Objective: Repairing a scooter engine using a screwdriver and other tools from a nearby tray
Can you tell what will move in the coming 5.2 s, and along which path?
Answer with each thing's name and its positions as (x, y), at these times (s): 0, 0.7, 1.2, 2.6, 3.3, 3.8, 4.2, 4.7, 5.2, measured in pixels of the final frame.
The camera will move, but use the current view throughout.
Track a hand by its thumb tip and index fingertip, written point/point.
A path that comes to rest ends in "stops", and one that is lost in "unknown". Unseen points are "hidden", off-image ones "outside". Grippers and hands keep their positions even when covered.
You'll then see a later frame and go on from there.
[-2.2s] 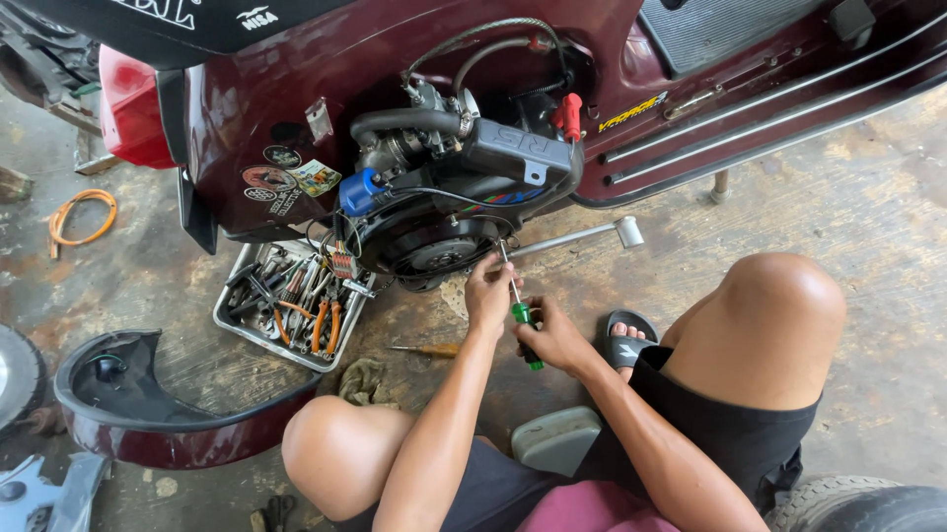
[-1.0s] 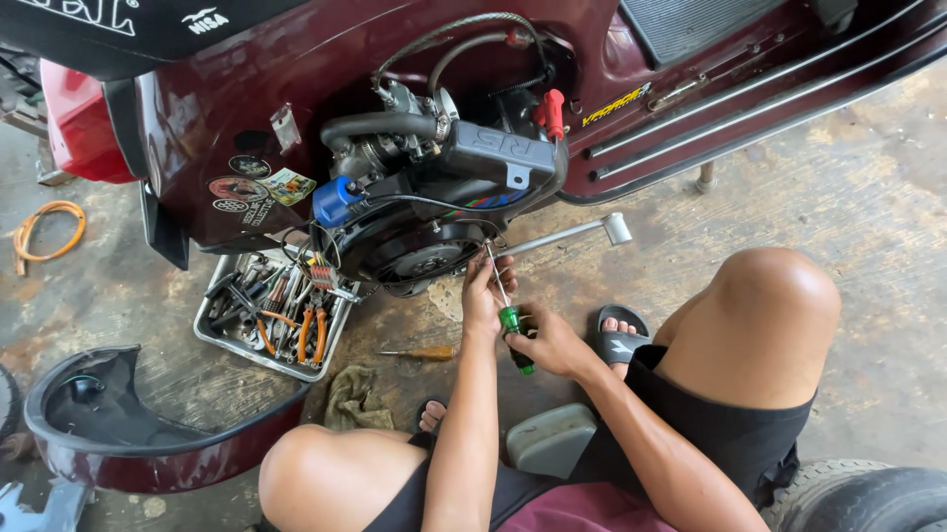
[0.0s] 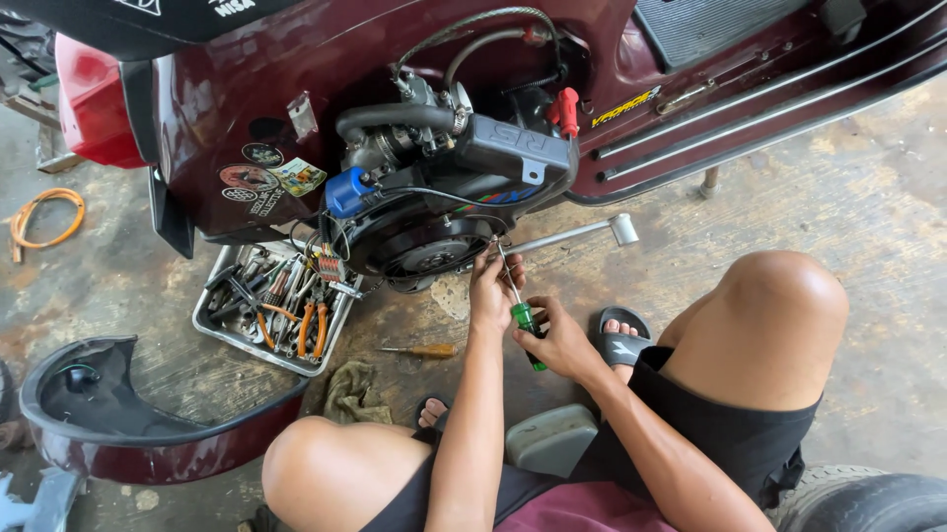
right hand: (516, 330)/(530, 303) (524, 330)/(530, 301) (516, 334)/(529, 303) (510, 338)/(532, 313) (511, 336)/(531, 319) stops

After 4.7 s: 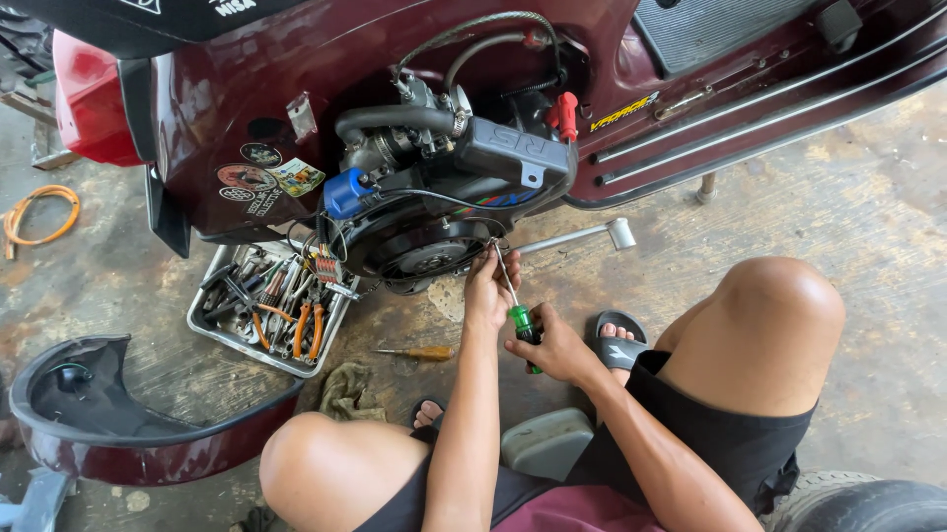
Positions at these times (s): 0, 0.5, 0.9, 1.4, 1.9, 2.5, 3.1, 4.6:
right hand: (509, 345)/(529, 325) (513, 339)/(529, 325) (529, 337)/(530, 333) (522, 328)/(522, 344) (526, 331)/(522, 340) (535, 324)/(528, 330) (530, 328)/(538, 310) (531, 333)/(541, 302)

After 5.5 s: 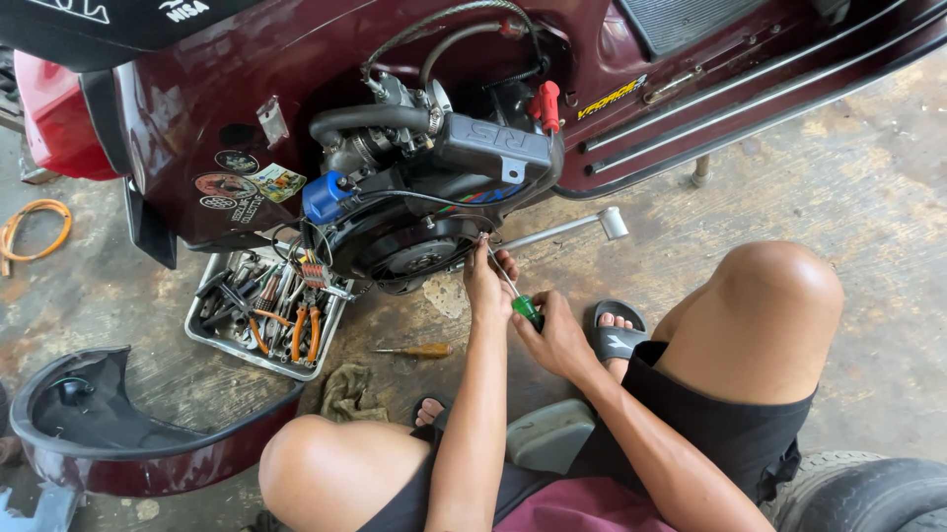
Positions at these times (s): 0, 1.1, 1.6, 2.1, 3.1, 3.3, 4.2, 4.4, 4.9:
green and black screwdriver: (524, 306) (531, 308) (541, 315) (545, 304) (705, 174) (700, 176) (510, 305) stops
left hand: (481, 234)/(484, 240) (484, 235)/(492, 236) (483, 251)/(487, 244) (505, 289)/(504, 284) (612, 175)/(608, 166) (614, 173)/(615, 167) (443, 214)/(449, 226) (435, 210)/(442, 218) (433, 214)/(445, 218)
right hand: (518, 319)/(536, 303) (524, 326)/(544, 306) (540, 329)/(555, 313) (543, 319)/(547, 298) (699, 191)/(699, 158) (696, 194)/(695, 165) (513, 317)/(494, 298) (517, 322)/(502, 299) (518, 324)/(499, 301)

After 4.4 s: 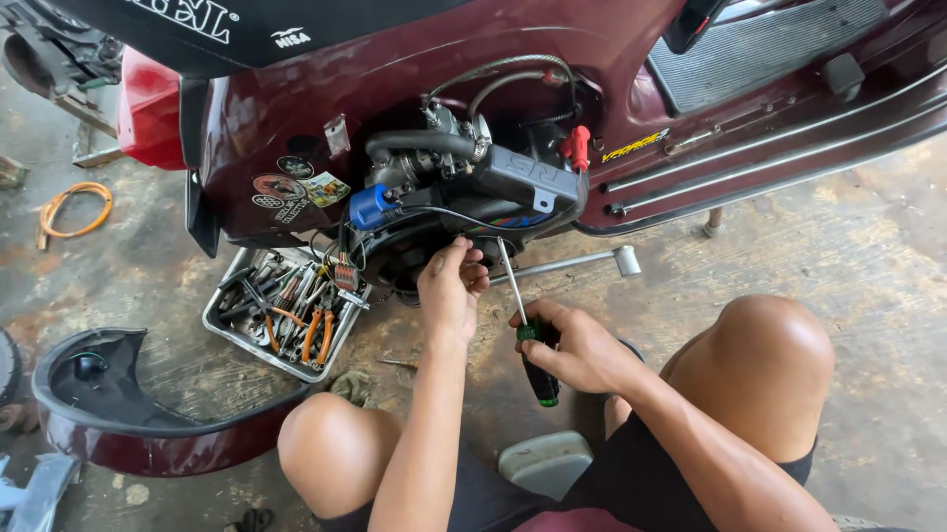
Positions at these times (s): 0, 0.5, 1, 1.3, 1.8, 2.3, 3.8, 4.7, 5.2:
green and black screwdriver: (527, 332) (527, 333) (551, 308) (547, 258) (560, 232) (499, 190) (480, 226) (463, 247) (470, 246)
red spark plug cap with lead: (577, 146) (577, 146) (577, 146) (577, 146) (565, 143) (561, 145) (593, 211) (508, 268) (508, 268)
left hand: (462, 238)/(467, 246) (460, 242)/(470, 246) (545, 278)/(557, 275) (557, 259)/(565, 272) (549, 248)/(550, 243) (496, 209)/(502, 215) (481, 244)/(486, 256) (467, 266)/(474, 286) (474, 268)/(484, 288)
right hand: (529, 349)/(517, 326) (530, 351)/(514, 328) (558, 326)/(547, 300) (608, 165)/(608, 124) (552, 159)/(564, 128) (546, 143)/(564, 134) (574, 225)/(598, 196) (556, 224)/(570, 164) (575, 223)/(593, 162)

